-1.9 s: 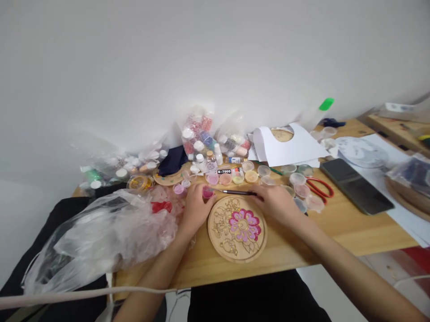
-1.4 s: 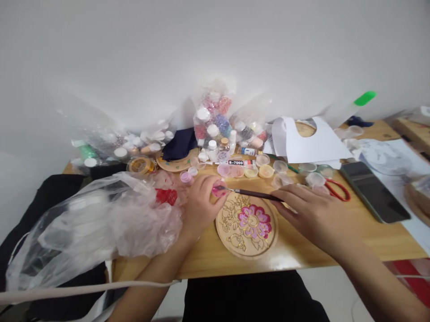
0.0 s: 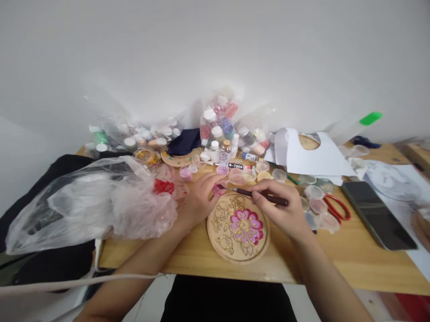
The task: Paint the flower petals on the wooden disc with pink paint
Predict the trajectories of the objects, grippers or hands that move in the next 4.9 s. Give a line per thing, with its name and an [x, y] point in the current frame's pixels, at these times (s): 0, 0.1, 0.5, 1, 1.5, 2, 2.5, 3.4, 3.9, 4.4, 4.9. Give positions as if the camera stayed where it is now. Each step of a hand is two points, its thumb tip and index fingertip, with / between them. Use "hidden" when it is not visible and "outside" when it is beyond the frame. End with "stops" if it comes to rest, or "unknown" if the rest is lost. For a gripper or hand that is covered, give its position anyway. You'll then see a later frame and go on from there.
dark-handled palette knife: [254, 194] [253, 191] [242, 188] [250, 187] [261, 200] [290, 256] [292, 262] stops
right hand: [252, 193]/[248, 196] [251, 190]/[249, 193] [248, 184]/[246, 187] [258, 181]/[256, 183] [281, 190]/[279, 191] [314, 256]/[311, 255] [311, 263]/[310, 263] [307, 259]/[307, 263] [309, 262]/[307, 263] stops

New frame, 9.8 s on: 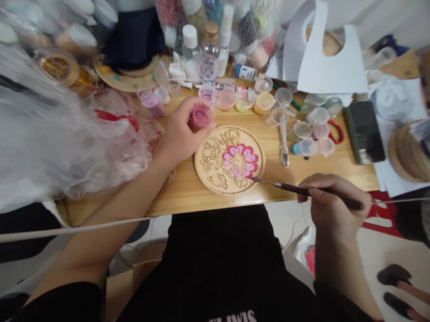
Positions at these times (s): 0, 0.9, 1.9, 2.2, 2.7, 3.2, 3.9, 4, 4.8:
small cup of dark pink paint: [202, 115] [202, 117] [200, 114] [198, 114] [190, 113] [193, 112] [219, 103] [219, 104] [217, 97]
dark-handled palette knife: [306, 191] [306, 187] [289, 197] [292, 197] [282, 144] [296, 90] [285, 106] [279, 109] [275, 94]
wooden disc with flower design: [230, 160] [230, 160] [230, 160] [227, 162] [215, 158] stops
left hand: [212, 125]/[207, 110] [210, 127]/[209, 113] [207, 122]/[205, 111] [206, 121]/[203, 111] [195, 118]/[194, 111] [200, 116]/[199, 104] [219, 112]/[229, 94] [222, 111]/[231, 95] [221, 103]/[231, 88]
right hand: [307, 190]/[305, 189] [303, 182]/[297, 189] [302, 200]/[293, 196] [305, 194]/[296, 193] [294, 143]/[291, 144] [293, 86]/[283, 83] [270, 104]/[264, 102] [266, 106]/[260, 104] [271, 86]/[258, 94]

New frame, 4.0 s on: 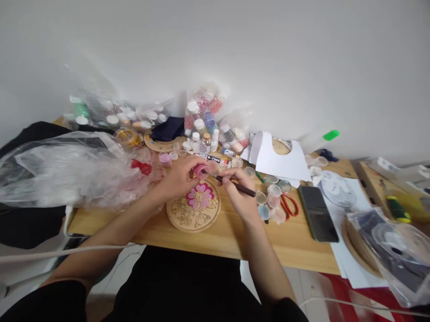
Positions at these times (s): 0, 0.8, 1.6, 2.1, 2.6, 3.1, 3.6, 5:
small cup of dark pink paint: [200, 171] [200, 167] [191, 166] stops
dark-handled palette knife: [228, 182] [227, 174] [231, 175] [241, 208] stops
left hand: [201, 175]/[208, 168] [201, 171]/[209, 164] [196, 170]/[193, 163] [194, 169]/[193, 161] stops
right hand: [222, 179]/[218, 178] [224, 171]/[220, 172] [232, 171]/[229, 174] [243, 205]/[240, 206] [234, 205]/[233, 205] stops

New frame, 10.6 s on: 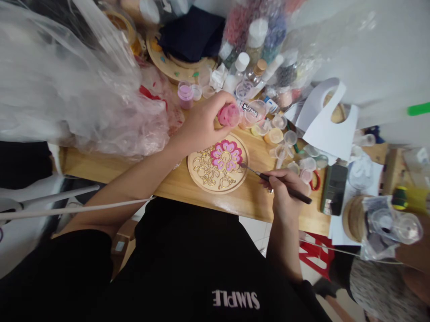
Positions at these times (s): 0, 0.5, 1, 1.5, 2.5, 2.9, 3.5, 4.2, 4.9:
small cup of dark pink paint: [228, 115] [229, 116] [229, 115] [229, 115] [229, 115] [229, 116] [227, 113] [223, 116] [226, 126]
dark-handled palette knife: [274, 182] [276, 183] [273, 183] [273, 183] [273, 183] [274, 183] [283, 183] [262, 202] [284, 204]
wooden disc with flower design: [218, 163] [218, 163] [218, 163] [218, 163] [218, 163] [218, 163] [218, 163] [219, 162] [232, 170]
left hand: [230, 124]/[234, 111] [228, 125]/[234, 111] [228, 126]/[233, 111] [230, 128]/[232, 112] [231, 129]/[233, 112] [231, 129]/[233, 114] [229, 125]/[230, 110] [230, 129]/[225, 115] [234, 139]/[229, 126]
right hand: [269, 176]/[265, 176] [271, 175]/[267, 176] [268, 175]/[265, 175] [268, 175]/[265, 175] [267, 175]/[264, 176] [268, 176]/[265, 176] [283, 178]/[278, 178] [276, 204]/[266, 200] [297, 206]/[289, 201]

